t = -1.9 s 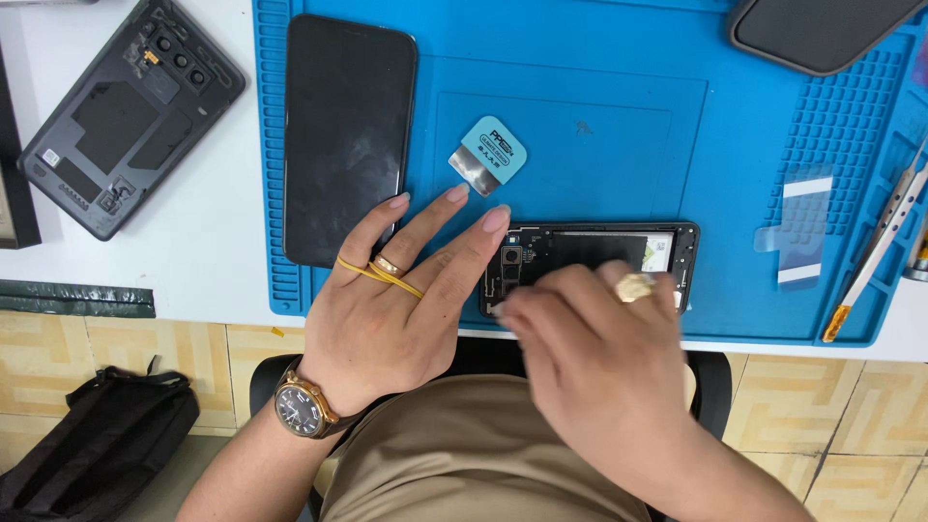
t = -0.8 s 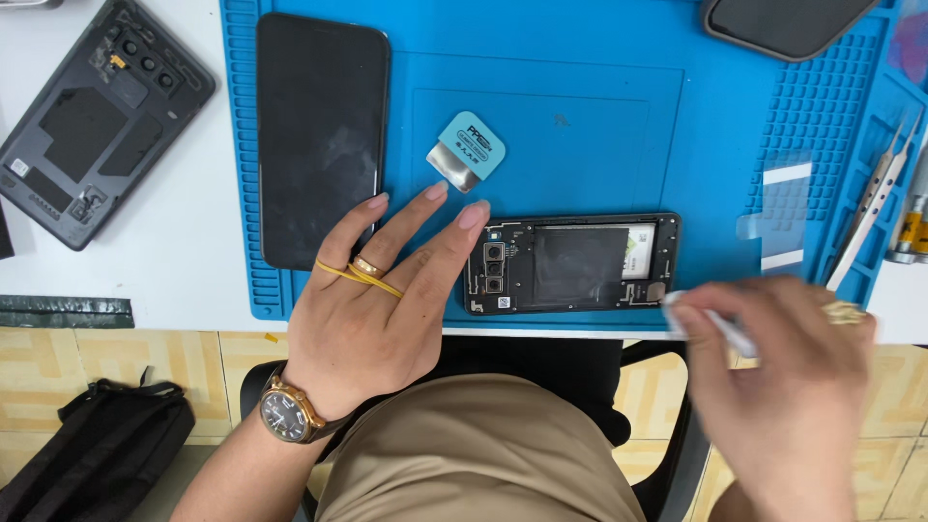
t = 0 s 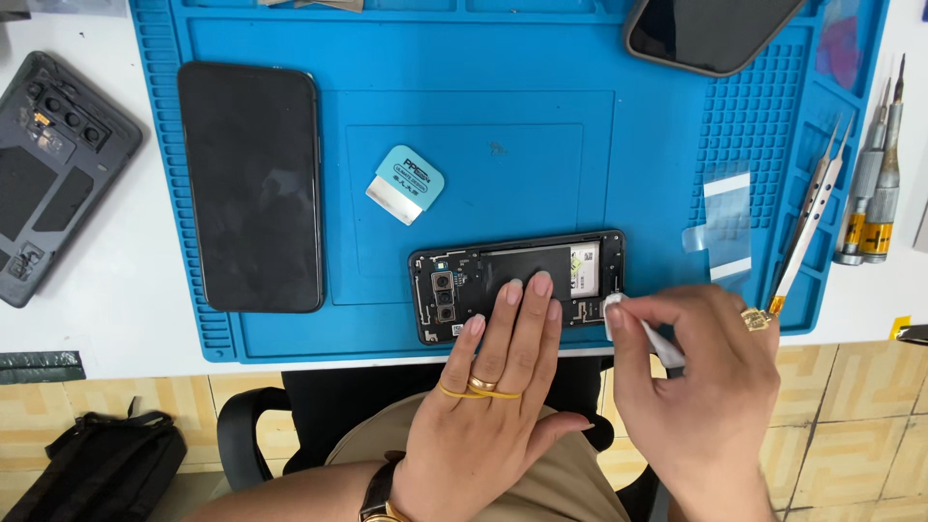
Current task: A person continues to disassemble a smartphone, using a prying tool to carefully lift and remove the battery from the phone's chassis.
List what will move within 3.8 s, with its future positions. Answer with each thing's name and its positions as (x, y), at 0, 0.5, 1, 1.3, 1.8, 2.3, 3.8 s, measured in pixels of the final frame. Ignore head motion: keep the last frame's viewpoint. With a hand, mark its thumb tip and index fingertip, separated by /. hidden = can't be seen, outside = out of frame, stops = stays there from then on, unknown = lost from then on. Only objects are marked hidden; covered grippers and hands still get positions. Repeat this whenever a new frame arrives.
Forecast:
white cleaning wipe: (642, 328) (641, 292) (611, 264) (622, 263) (636, 288) (640, 331) (643, 254)
left hand: (599, 424)/(559, 302) (595, 406)/(559, 301) (597, 407)/(561, 301) (596, 400)/(560, 298) (589, 401)/(562, 299) (586, 399)/(562, 301) (582, 390)/(561, 299)
right hand: (623, 293)/(625, 303) (625, 264)/(627, 282) (625, 270)/(617, 268) (631, 258)/(617, 266) (635, 274)/(618, 284) (625, 303)/(620, 311) (629, 236)/(620, 244)

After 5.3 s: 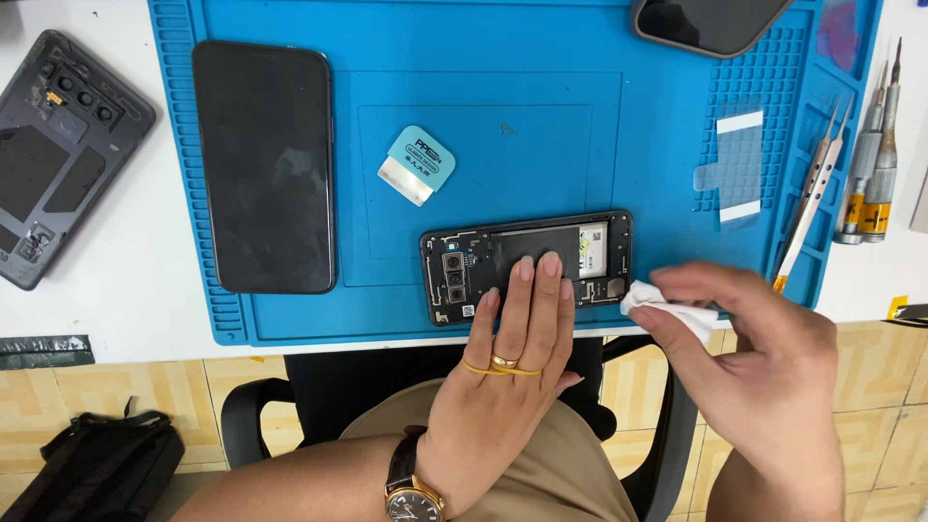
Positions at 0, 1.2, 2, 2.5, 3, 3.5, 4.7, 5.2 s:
white cleaning wipe: (670, 310) (666, 193) (643, 233) (541, 234) (554, 239) (452, 243) (669, 206) (566, 215)
left hand: (581, 375)/(572, 283) (580, 370)/(572, 285) (581, 369)/(576, 285) (573, 346)/(579, 282) (569, 341)/(579, 283) (562, 349)/(576, 301) (562, 340)/(578, 286) (566, 340)/(579, 282)
right hand: (641, 303)/(648, 296) (641, 182)/(645, 189) (635, 216)/(626, 216) (555, 225)/(545, 225) (570, 225)/(553, 231) (455, 221)/(453, 240) (639, 211)/(642, 209) (565, 218)/(553, 204)

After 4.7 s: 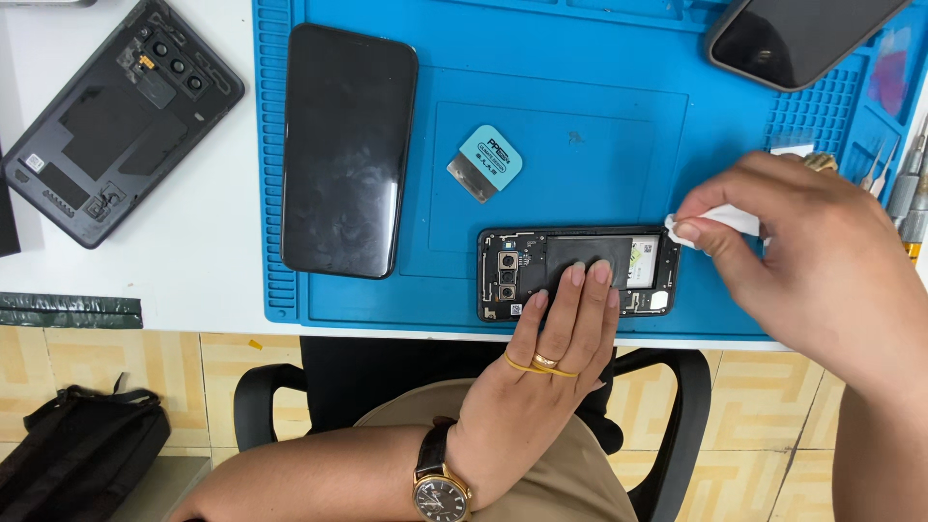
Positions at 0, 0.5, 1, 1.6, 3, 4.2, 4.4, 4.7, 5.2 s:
white cleaning wipe: (713, 222) (622, 220) (533, 223) (713, 231) (608, 241) (621, 241) (624, 241) (749, 235) (664, 241)
left hand: (595, 343)/(619, 292) (601, 343)/(621, 288) (597, 346)/(614, 293) (584, 341)/(618, 296) (606, 360)/(616, 296) (602, 365)/(615, 296) (601, 367)/(615, 296) stops
right hand: (684, 224)/(685, 223) (622, 223)/(610, 208) (520, 228)/(534, 226) (702, 225)/(703, 220) (603, 228)/(618, 229) (600, 222)/(636, 238) (627, 227)/(653, 237) (726, 228)/(726, 219) (642, 237)/(647, 234)

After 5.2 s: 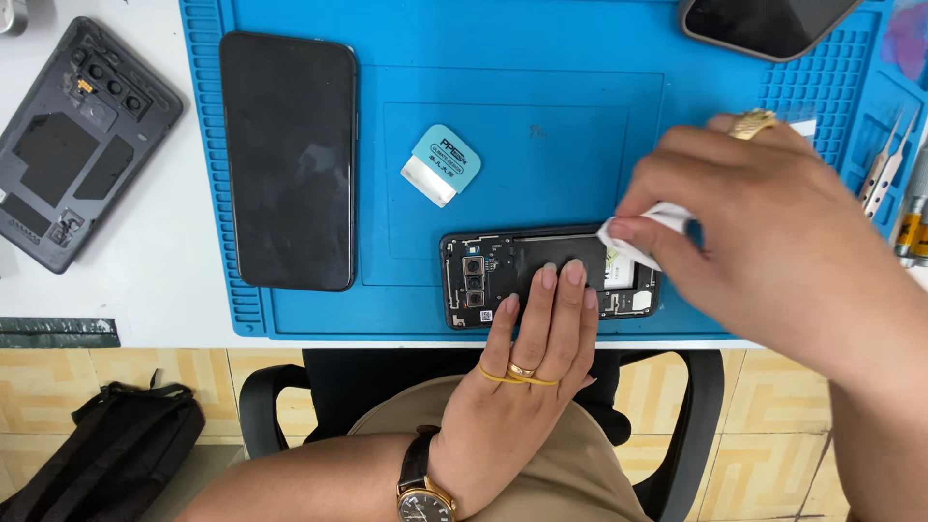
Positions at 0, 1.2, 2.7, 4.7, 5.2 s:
white cleaning wipe: (645, 232) (656, 213) (661, 337) (556, 194) (807, 310)
opened phone with exposed battery: (550, 276) (545, 277) (542, 277) (534, 286) (537, 277)
left hand: (591, 371)/(594, 293) (597, 373)/(592, 293) (599, 370)/(588, 289) (601, 340)/(616, 310) (645, 421)/(665, 368)
right hand: (621, 229)/(628, 225) (636, 213)/(631, 217) (675, 348)/(660, 344) (599, 247)/(561, 183) (811, 323)/(807, 317)

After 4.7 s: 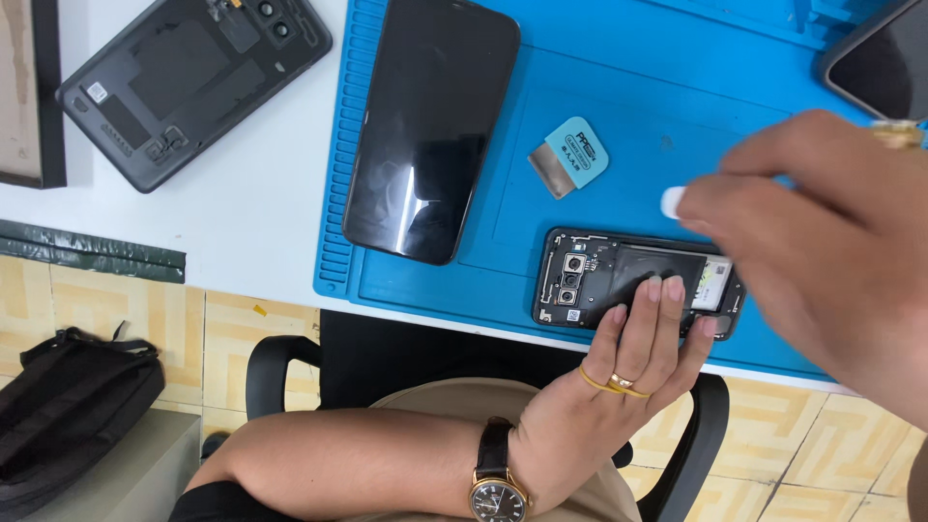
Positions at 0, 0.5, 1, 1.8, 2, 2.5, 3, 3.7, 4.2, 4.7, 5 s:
white cleaning wipe: (676, 203) (819, 364) (598, 275) (604, 249) (644, 222) (853, 256) (628, 194) (794, 211) outside outside outside
left hand: (671, 354)/(712, 325) (723, 436)/(759, 387) (500, 384)/(515, 362) (388, 243)/(377, 192) (383, 249)/(385, 194) (418, 279)/(424, 238) (416, 272)/(426, 245) (422, 277)/(434, 252) (424, 273)/(437, 245) (421, 275)/(429, 244) (431, 227)/(412, 177)
right hand: (710, 261)/(684, 194) (828, 373)/(824, 367) (636, 264)/(632, 267) (639, 260)/(637, 282) (697, 258)/(692, 276) outside (656, 258)/(654, 250) (886, 310)/(912, 287) outside (740, 325)/(740, 279) (693, 309)/(699, 272)

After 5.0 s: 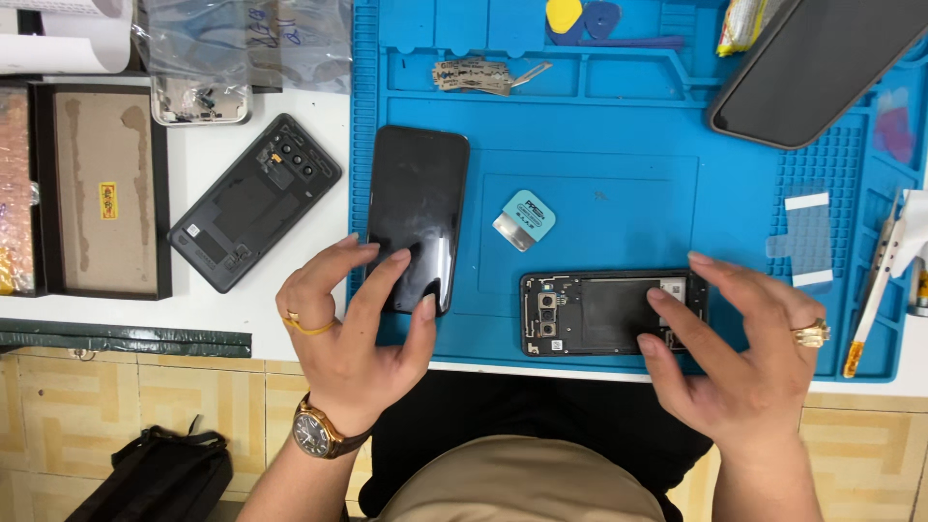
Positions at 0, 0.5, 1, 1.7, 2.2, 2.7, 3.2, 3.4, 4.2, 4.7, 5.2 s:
opened phone with exposed battery: (613, 312) (610, 310) (594, 298) (588, 302) stops
black phone with blank screen: (416, 220) (416, 220) (398, 205) (393, 222) stops
smartphone in gray case: (815, 55) (815, 55) (815, 55) (815, 55) (815, 55) (864, 5) outside (601, 9) (618, 20) (618, 22) (614, 33)
left hand: (424, 292)/(404, 259) (451, 288)/(417, 227) (431, 288)/(419, 250) (436, 295)/(427, 270) (431, 300)/(425, 280) (466, 334)/(464, 282) outside (493, 42)/outside (496, 47)/outside (492, 58)/(516, 6) (493, 56)/(517, 7)
right hand: (649, 329)/(651, 297) (606, 357)/(632, 282) (659, 294)/(628, 278) (643, 289)/(605, 292) (707, 280)/(710, 238) (834, 53)/(866, 21) (617, 72)/outside (594, 133)/outside (564, 201)/outside (569, 211)/outside (572, 211)/outside

